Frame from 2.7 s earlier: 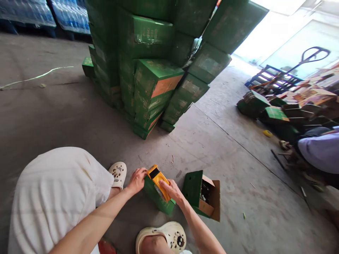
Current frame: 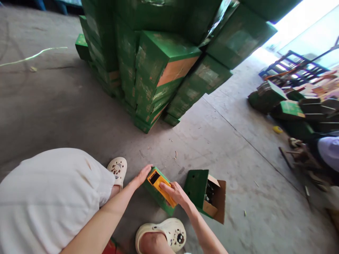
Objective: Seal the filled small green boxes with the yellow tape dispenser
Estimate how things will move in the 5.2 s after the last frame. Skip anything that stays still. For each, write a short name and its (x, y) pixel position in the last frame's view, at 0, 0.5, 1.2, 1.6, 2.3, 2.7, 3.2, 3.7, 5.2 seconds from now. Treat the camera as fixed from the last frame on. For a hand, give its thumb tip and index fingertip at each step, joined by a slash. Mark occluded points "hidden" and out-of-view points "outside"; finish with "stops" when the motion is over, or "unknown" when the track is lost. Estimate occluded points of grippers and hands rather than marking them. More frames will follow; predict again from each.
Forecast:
yellow tape dispenser: (162, 188) (169, 196) (180, 207) (178, 207) (173, 205) (188, 227) (187, 224) (192, 235) hidden
small green box: (159, 193) (161, 197) (160, 193) (161, 194) (154, 188) (154, 189) (151, 186) (149, 184) (153, 183)
left hand: (149, 169)/(150, 166) (146, 189)/(157, 170) (148, 192)/(157, 173) (148, 197)/(162, 176) (145, 193)/(164, 180) (145, 193)/(164, 180) (147, 200)/(169, 187) (149, 203)/(170, 191) (159, 190)/(158, 169)

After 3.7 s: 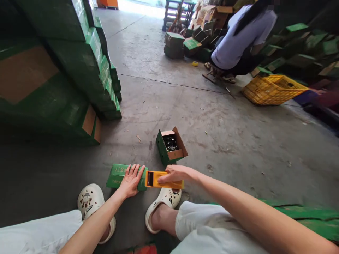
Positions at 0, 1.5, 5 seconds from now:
yellow tape dispenser: (164, 180) hidden (137, 182)
small green box: (127, 177) (124, 177) (117, 168)
left hand: (135, 189)/(144, 166) (132, 174)/(121, 160) (118, 175)/(115, 157)

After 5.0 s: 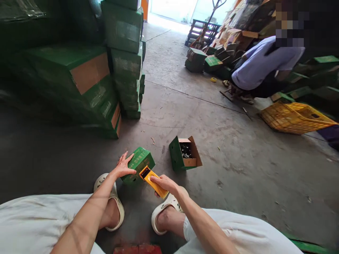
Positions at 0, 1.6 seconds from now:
yellow tape dispenser: (154, 182) (150, 202)
left hand: (134, 172)/(133, 154) (128, 179)/(133, 157)
right hand: (149, 177)/(154, 186) (148, 195)/(148, 207)

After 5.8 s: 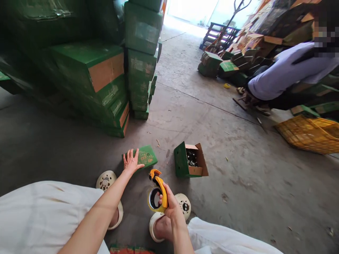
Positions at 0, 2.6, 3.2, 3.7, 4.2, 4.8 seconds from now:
yellow tape dispenser: (158, 190) (154, 185) (132, 205) (186, 168) (173, 177) (173, 176)
small green box: (141, 158) hidden hidden outside stops
small green box: (191, 160) hidden (168, 170) (150, 169) (149, 175) (150, 171)
right hand: (163, 182)/(159, 188) (156, 176)/(153, 184) (134, 204)/(136, 207) (180, 171)/(180, 175) (163, 178)/(169, 182) (163, 177)/(169, 180)

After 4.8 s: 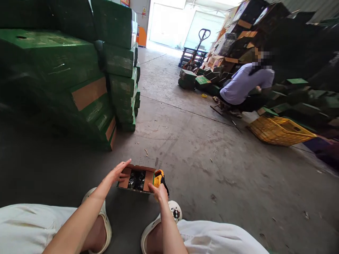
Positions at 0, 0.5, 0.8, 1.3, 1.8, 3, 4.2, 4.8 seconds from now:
yellow tape dispenser: (160, 182) (160, 186) (167, 178) (147, 158) (141, 158) (144, 161) (130, 176) (129, 178)
small green box: (137, 180) (135, 185) (136, 182) (134, 174) (138, 178) (132, 184) stops
left hand: (130, 165)/(129, 165) (130, 175)/(126, 168) (128, 175)/(125, 167) (127, 175)/(126, 168) (135, 192)/(137, 172) (134, 197)/(135, 179) (133, 198)/(134, 186) (112, 180)/(119, 183)
right hand: (150, 184)/(156, 187) (150, 188)/(156, 192) (158, 183)/(159, 183) (145, 166)/(145, 165) (141, 167)/(142, 163) (141, 169)/(141, 169) (130, 175)/(136, 182) (129, 177)/(138, 181)

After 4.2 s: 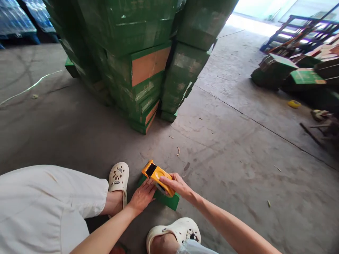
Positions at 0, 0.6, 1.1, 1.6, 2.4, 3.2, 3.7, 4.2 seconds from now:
yellow tape dispenser: (159, 179) (158, 180) (159, 182) (157, 182) (159, 186) (159, 185) (161, 188) (179, 199)
small green box: (160, 194) (160, 194) (160, 194) (160, 194) (160, 194) (158, 187) (164, 194) (167, 192)
left hand: (153, 196)/(158, 185) (140, 170)/(144, 176) (146, 170)/(147, 172) (145, 168)/(144, 171) (136, 166)/(137, 168) (142, 170)/(144, 167) (146, 172)/(149, 165) (146, 175)/(151, 166)
right hand: (160, 178)/(163, 188) (159, 181)/(166, 188) (158, 182)/(164, 186) (156, 182)/(163, 186) (157, 183)/(167, 189) (156, 183)/(167, 189) (155, 185)/(164, 191) (171, 197)/(183, 202)

